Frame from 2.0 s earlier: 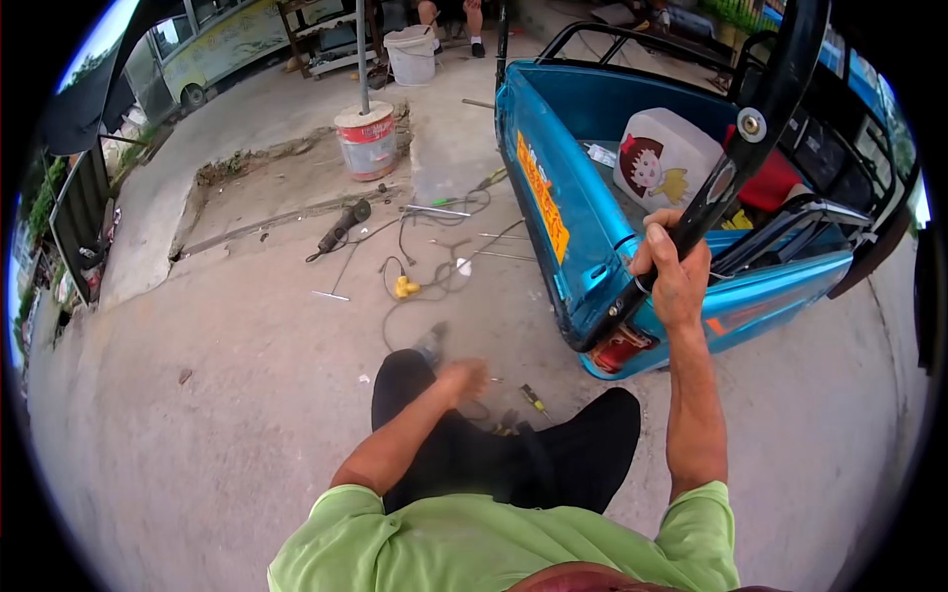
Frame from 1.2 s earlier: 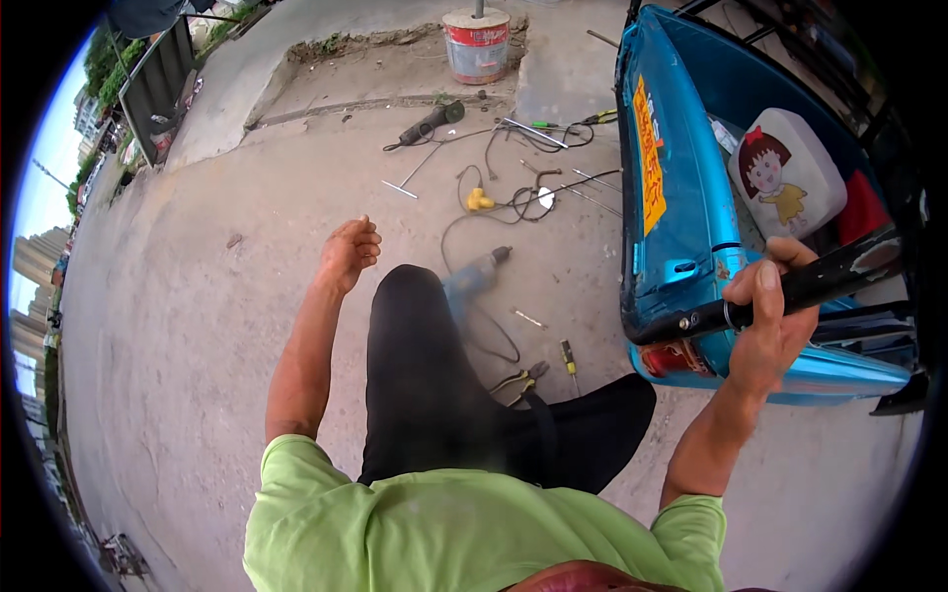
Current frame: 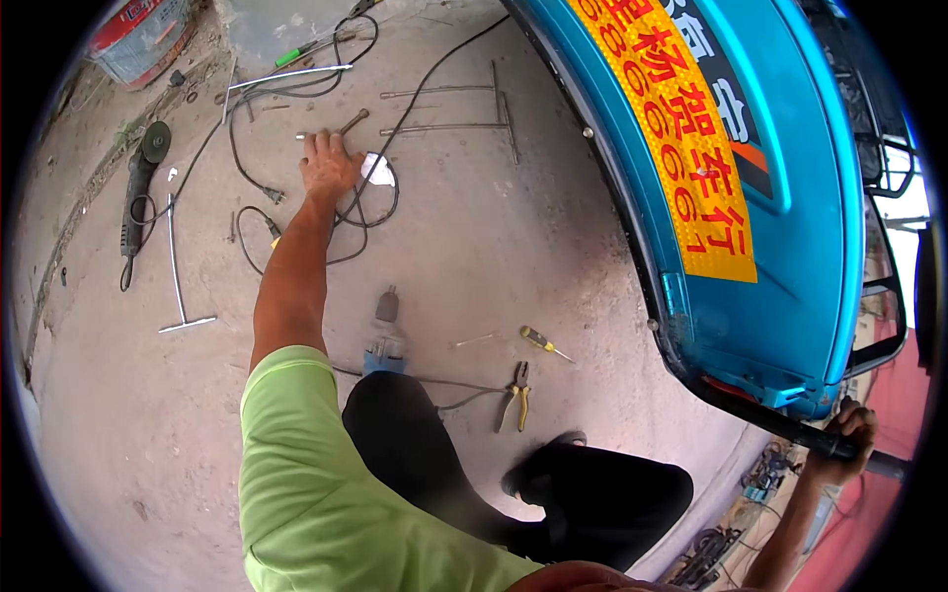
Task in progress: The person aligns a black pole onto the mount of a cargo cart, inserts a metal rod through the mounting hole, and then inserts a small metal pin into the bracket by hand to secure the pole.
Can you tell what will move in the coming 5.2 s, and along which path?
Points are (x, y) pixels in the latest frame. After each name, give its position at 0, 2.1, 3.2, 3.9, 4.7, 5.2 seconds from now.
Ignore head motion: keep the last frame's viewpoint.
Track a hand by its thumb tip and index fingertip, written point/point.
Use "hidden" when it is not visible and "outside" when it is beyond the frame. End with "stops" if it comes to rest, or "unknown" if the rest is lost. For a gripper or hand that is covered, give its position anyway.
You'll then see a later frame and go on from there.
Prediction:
long silver T-handle socket wrench: (289, 75) (289, 75) (294, 86) (296, 91) (567, 284) outside
left hand: (360, 153)/(335, 130) (353, 140)/(331, 131) (343, 120)/(337, 111) (282, 133)/(277, 125) (195, 231)/(191, 210) (425, 580)/(397, 564)

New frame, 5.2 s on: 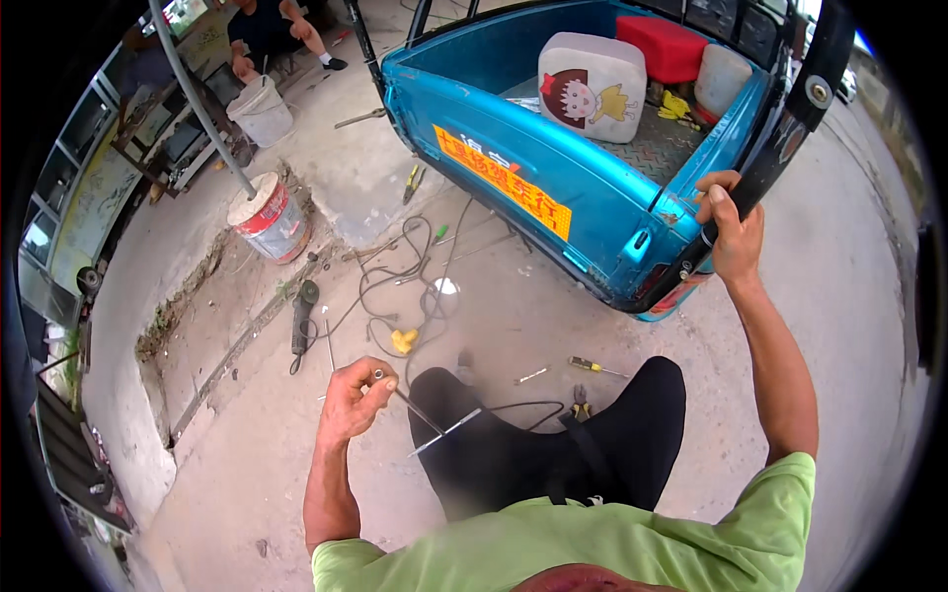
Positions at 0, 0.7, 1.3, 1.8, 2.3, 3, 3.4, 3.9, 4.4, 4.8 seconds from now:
long silver T-handle socket wrench: (418, 411) (404, 356) (548, 405) (543, 388) (599, 374) (638, 389) (608, 383) (618, 393) (588, 386) (584, 364)
left hand: (392, 384)/(387, 383) (421, 404)/(412, 410) (489, 432)/(499, 435) (469, 466)/(489, 447) (528, 478)/(539, 451) (596, 480)/(607, 463) (532, 466)/(571, 436) (549, 495)/(576, 445) (506, 503)/(519, 487) (487, 475)/(523, 521)
right hand: (713, 187)/(701, 188) (698, 212)/(695, 195) (685, 212)/(689, 212) (681, 205)/(681, 210) (671, 208)/(673, 205) (673, 211)/(674, 207) (679, 222)/(677, 208) (638, 351)/(607, 372) (631, 347)/(606, 378) (620, 338)/(593, 363)

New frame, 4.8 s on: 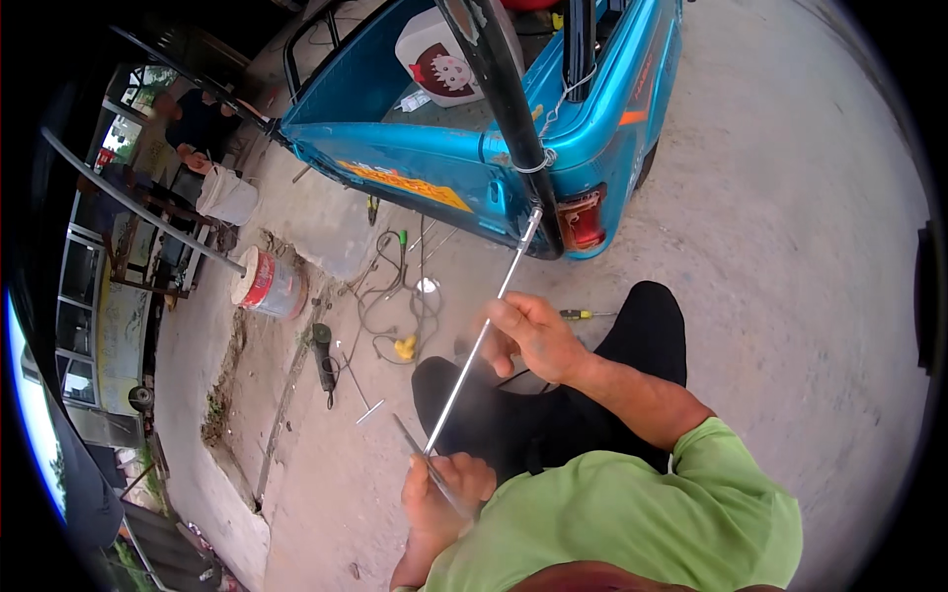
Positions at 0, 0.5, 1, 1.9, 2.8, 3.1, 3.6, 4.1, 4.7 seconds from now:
long silver T-handle socket wrench: (480, 339) (492, 375) (505, 373) (490, 359) (494, 358) (494, 362) (495, 369) (494, 353) (484, 350)
left hand: (408, 458)/(450, 497) (467, 477)/(445, 463) (471, 475)/(479, 451) (443, 461)/(420, 452) (476, 484)/(482, 467) (455, 492)/(496, 486) (437, 497)/(407, 509) (466, 488)/(455, 461) (426, 453)/(501, 479)
right hand: (490, 307)/(479, 338) (516, 295)/(504, 328) (514, 309)/(505, 348) (492, 312)/(483, 356) (494, 316)/(487, 356) (497, 308)/(489, 350) (499, 306)/(493, 349) (492, 312)/(490, 349) (491, 300)/(486, 338)

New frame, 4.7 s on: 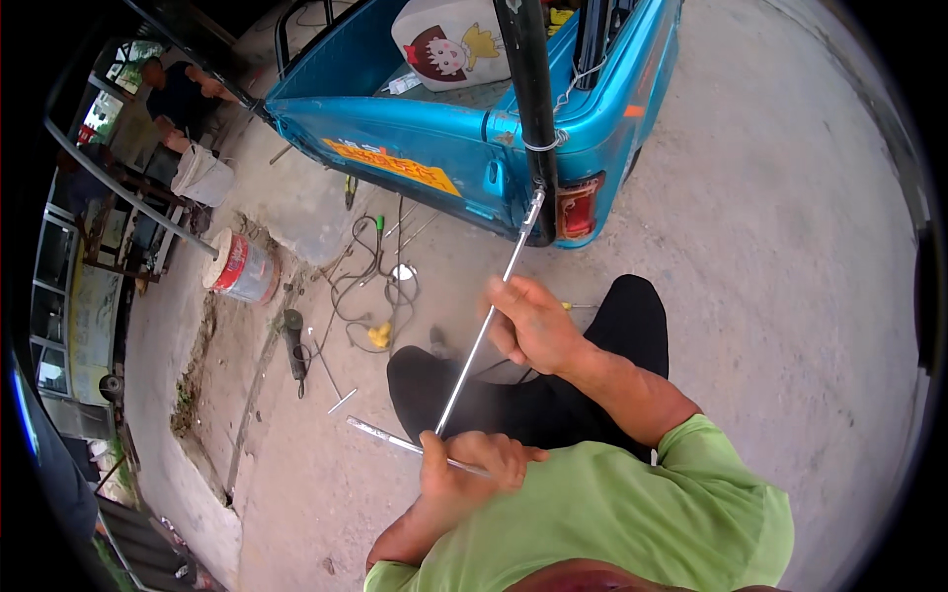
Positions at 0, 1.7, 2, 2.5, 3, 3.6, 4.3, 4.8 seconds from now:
long silver T-handle socket wrench: (484, 329) (490, 330) (474, 324) (467, 313) (481, 327) (483, 341) (470, 324) (472, 326)
left hand: (420, 438)/(500, 466) (432, 465)/(431, 437) (412, 433)/(441, 414) (402, 450)/(397, 432) (407, 430)/(442, 461) (456, 442)/(422, 425) (402, 433)/(386, 420) (388, 396)/(425, 441)
right hand: (493, 278)/(484, 318) (501, 269)/(492, 311) (490, 280)/(474, 318) (483, 281)/(466, 318) (492, 279)/(482, 311) (499, 272)/(490, 307) (499, 254)/(488, 287) (505, 246)/(493, 282)

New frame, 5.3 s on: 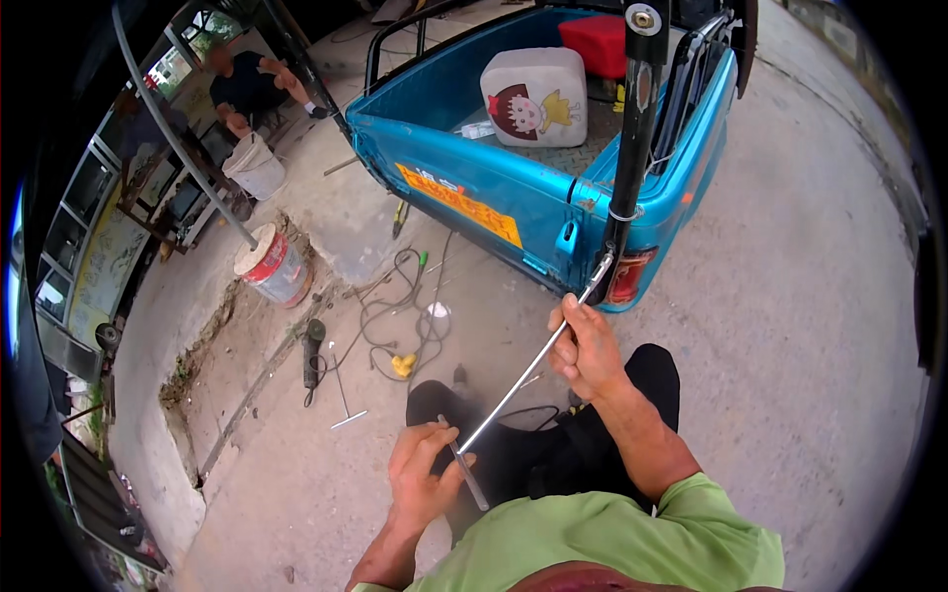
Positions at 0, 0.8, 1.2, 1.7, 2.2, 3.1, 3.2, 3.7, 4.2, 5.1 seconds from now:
long silver T-handle socket wrench: (530, 366) (534, 368) (534, 362) (540, 366) (545, 367) (525, 385) (507, 391) (508, 385) (462, 389) (453, 414)
left hand: (461, 450)/(447, 432) (477, 455)/(446, 428) (444, 445)/(507, 465) (460, 439)/(526, 461) (472, 441)/(535, 451) (480, 466)/(509, 450) (459, 468)/(486, 454) (455, 452)/(480, 443) (438, 449)/(457, 437) (465, 432)/(478, 425)
right hand: (572, 297)/(554, 327) (575, 293)/(557, 325) (574, 288)/(557, 320) (622, 260)/(594, 256) (620, 253)/(606, 252) (623, 250)/(604, 247) (622, 250)/(603, 246) (622, 247)/(603, 251) (625, 251)/(602, 241) (621, 249)/(599, 242)

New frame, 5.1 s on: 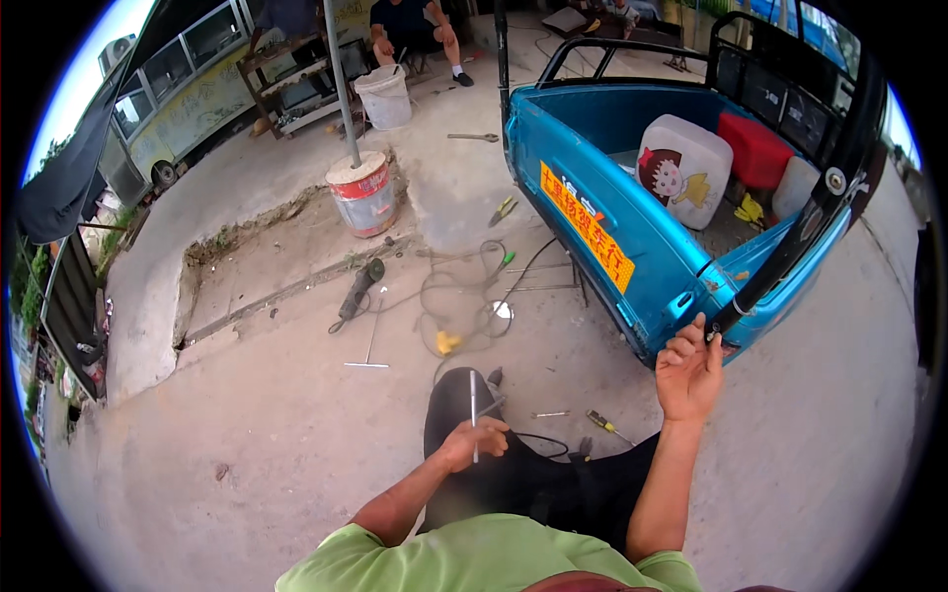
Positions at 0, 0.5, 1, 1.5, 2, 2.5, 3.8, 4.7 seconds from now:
long silver T-handle socket wrench: (487, 408) (471, 408) (469, 408) (470, 408) (469, 407) (471, 407) (477, 404) (501, 430)
left hand: (490, 430)/(504, 429) (485, 421)/(501, 420) (483, 418)/(498, 418) (484, 419)/(500, 418) (485, 418)/(500, 417) (486, 419)/(500, 419) (493, 416)/(505, 416) (507, 461)/(516, 462)
right hand: (717, 335)/(705, 320) (721, 336)/(713, 338) (721, 330)/(712, 334) (723, 338)/(722, 343) (719, 332)/(717, 340) (724, 332)/(714, 337) (753, 281)/(744, 288) (748, 287)/(740, 291)

